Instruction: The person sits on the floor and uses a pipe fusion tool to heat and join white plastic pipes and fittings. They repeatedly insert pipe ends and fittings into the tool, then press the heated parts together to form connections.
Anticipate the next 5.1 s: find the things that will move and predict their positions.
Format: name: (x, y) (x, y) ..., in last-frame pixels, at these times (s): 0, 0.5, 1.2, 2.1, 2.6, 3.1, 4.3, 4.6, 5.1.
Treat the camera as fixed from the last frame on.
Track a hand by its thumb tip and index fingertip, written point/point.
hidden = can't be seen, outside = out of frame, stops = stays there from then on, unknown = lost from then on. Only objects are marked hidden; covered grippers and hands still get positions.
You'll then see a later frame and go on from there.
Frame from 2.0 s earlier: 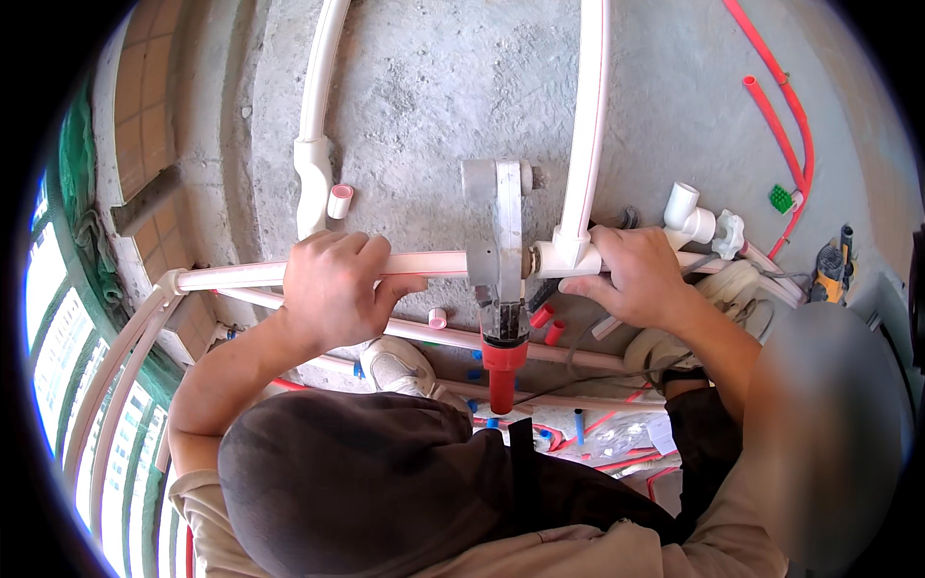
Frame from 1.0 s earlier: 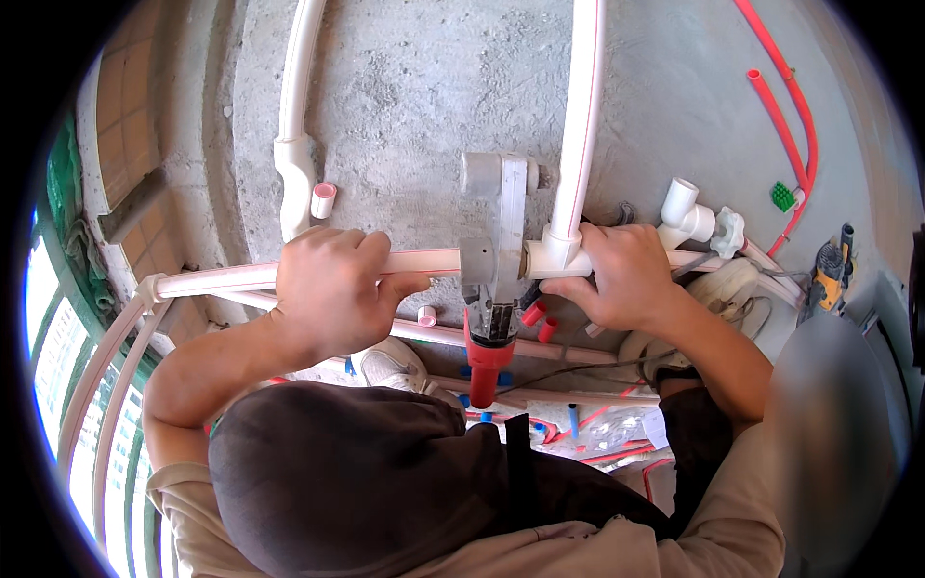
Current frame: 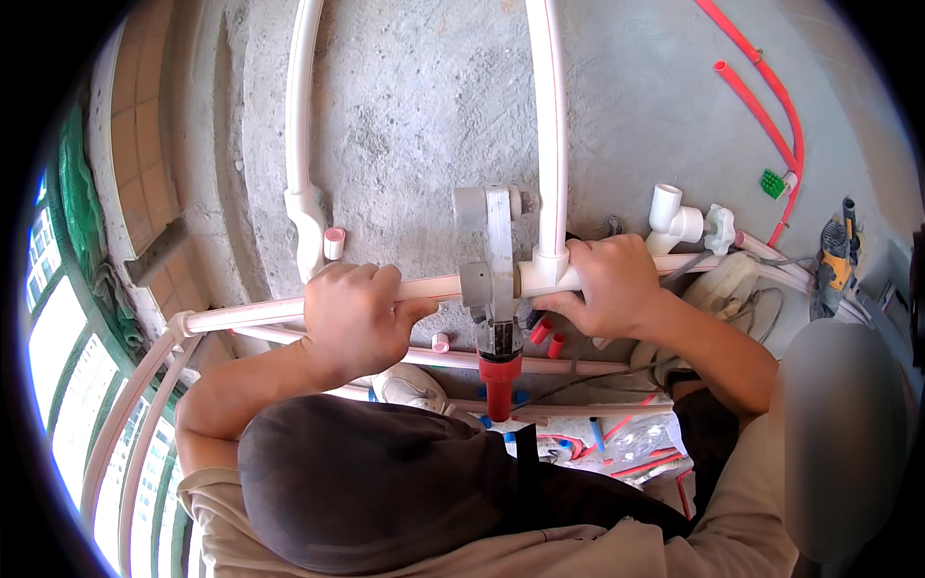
pipe fusion tool with red handle: (496, 301) (496, 301) (495, 296) (520, 294) (516, 293) (500, 294) (365, 292) (814, 311) (670, 168)
white pipe with elbow: (325, 305) (327, 304) (328, 304) (323, 299) (328, 298) (333, 302) (245, 350) (130, 374) (348, 295)
left hand: (426, 305)/(380, 307) (429, 301)/(386, 301) (432, 301)/(385, 303) (444, 297)/(395, 302) (444, 298)/(397, 301) (438, 301)/(406, 295) (316, 312)/(300, 314) (190, 305)/(171, 324) (474, 296)/(438, 298)
right hand: (542, 306)/(576, 269) (545, 305)/(579, 264) (478, 390)/(488, 371) (475, 374)/(492, 384) (474, 375)/(494, 386) (468, 376)/(489, 393) (396, 399)/(408, 383) (736, 309)/(731, 341) (621, 273)/(629, 248)

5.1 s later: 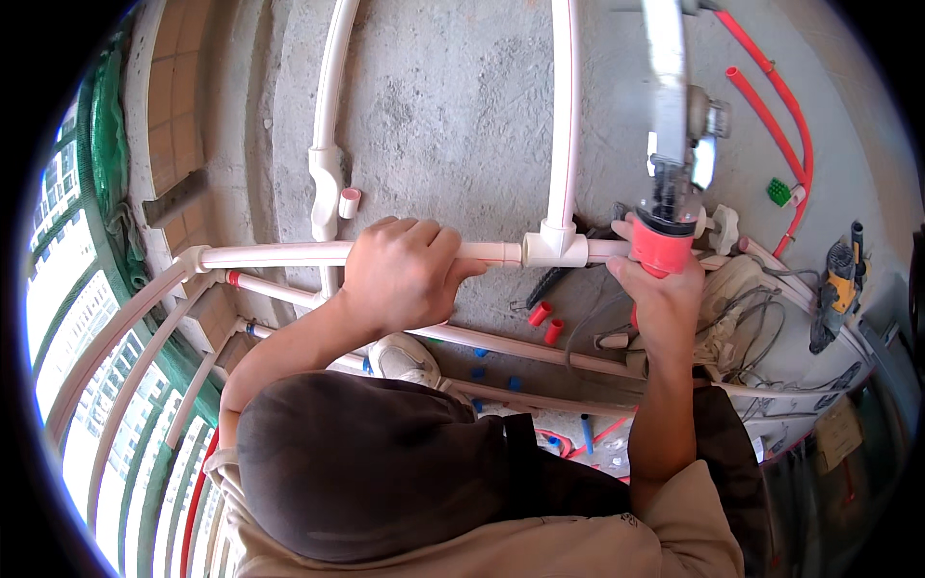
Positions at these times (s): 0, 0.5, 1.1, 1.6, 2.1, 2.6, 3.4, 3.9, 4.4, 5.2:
pipe fusion tool with red handle: (671, 159) (625, 155) (626, 149) (600, 83) (588, 155) (578, 168) (663, 149) (712, 75) (841, 212) (848, 203)
white pipe with elbow: (354, 253) (368, 256) (369, 252) (363, 252) (357, 256) (356, 255) (380, 250) (381, 254) (385, 248) (371, 235)
white pipe assembly with tee: (556, 247) (556, 249) (557, 248) (557, 248) (556, 247) (554, 247) (575, 247) (558, 242) (581, 253) (581, 253)
white valve fitting: (718, 228) (718, 228) (718, 228) (718, 228) (718, 228) (718, 228) (718, 228) (718, 228) (717, 195) (711, 149)
left hand: (475, 268)/(440, 265) (478, 267)/(446, 262) (483, 263)/(449, 259) (485, 263)/(454, 262) (502, 264)/(470, 263) (507, 264)/(479, 264) (521, 268)/(494, 267) (487, 263)/(466, 265) (491, 255)/(467, 257) (511, 252)/(479, 249)
right hand: (619, 259)/(629, 237) (601, 261)/(605, 230) (601, 261)/(603, 230) (601, 271)/(608, 238) (588, 270)/(593, 237) (581, 271)/(588, 235) (609, 274)/(614, 226) (628, 250)/(630, 224) (840, 194)/(837, 194) (715, 161)/(723, 126)

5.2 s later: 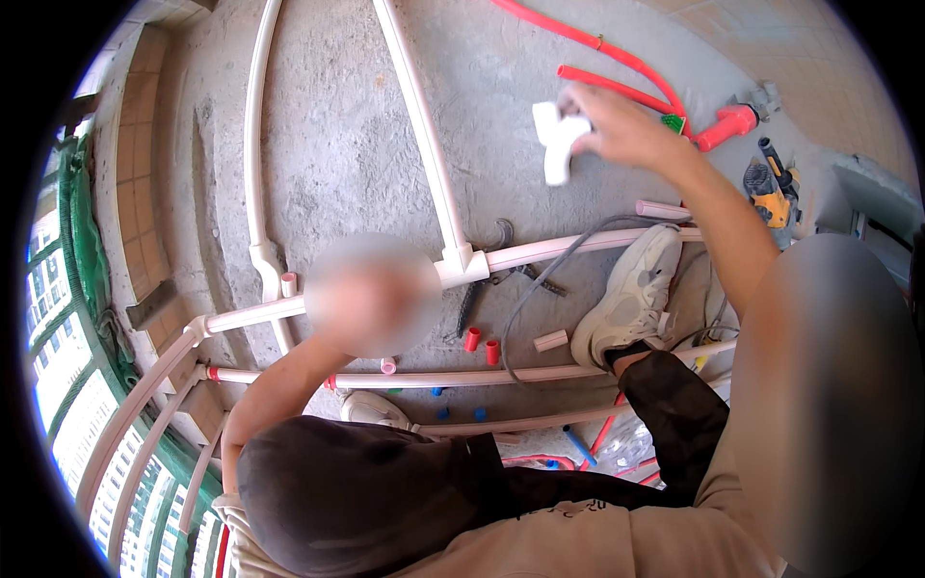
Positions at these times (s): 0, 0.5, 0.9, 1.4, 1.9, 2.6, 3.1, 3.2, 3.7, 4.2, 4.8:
white pipe with elbow: (306, 303) (289, 304) (254, 285) (224, 294) (242, 279) (240, 279) (238, 281) (238, 277) (239, 281) stops
white pipe assembly with tee: (461, 266) (421, 277) (360, 288) (324, 290) (327, 289) (331, 278) (335, 282) (336, 278) (328, 283) (333, 283) (323, 290)
white valve fitting: (561, 139) (560, 74) stops
short white pipe offcut: (289, 285) (289, 285) (303, 291) (322, 300) (368, 325) stops
left hand: (420, 289)/(393, 294) (403, 292)/(374, 295) (345, 286)/(326, 280) (287, 299)/(268, 291) (280, 287)/(265, 267) (285, 288)/(257, 279) (287, 287)/(259, 280) (286, 284)/(259, 276) (284, 289)/(254, 283) (285, 286)/(259, 275) (291, 292)/(259, 283)
right hand: (574, 147)/(569, 114) (493, 277)/(512, 257) (436, 279)/(455, 264) (407, 283)/(428, 267) (407, 279)/(427, 262) (412, 274)/(430, 256) (413, 272)/(430, 252) (413, 271)/(430, 250) (406, 276)/(427, 255) (407, 275)/(428, 257) (409, 282)/(430, 264)

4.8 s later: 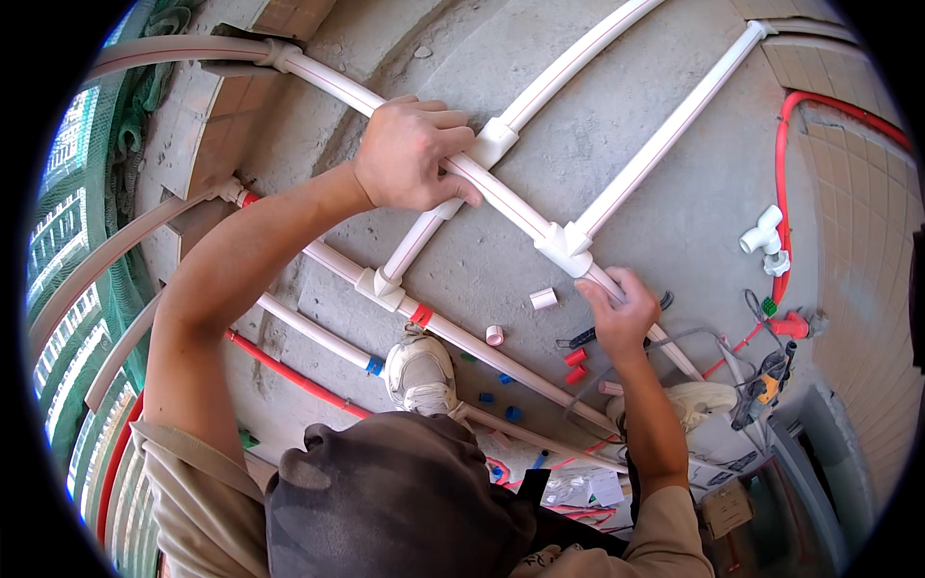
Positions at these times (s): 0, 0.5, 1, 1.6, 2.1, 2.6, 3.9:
left hand: (481, 201)/(446, 155) (483, 203)/(448, 157) (483, 201)/(451, 157) (478, 196)/(459, 157) (480, 197)/(463, 156) (485, 202)/(469, 160) (480, 197)/(455, 158)

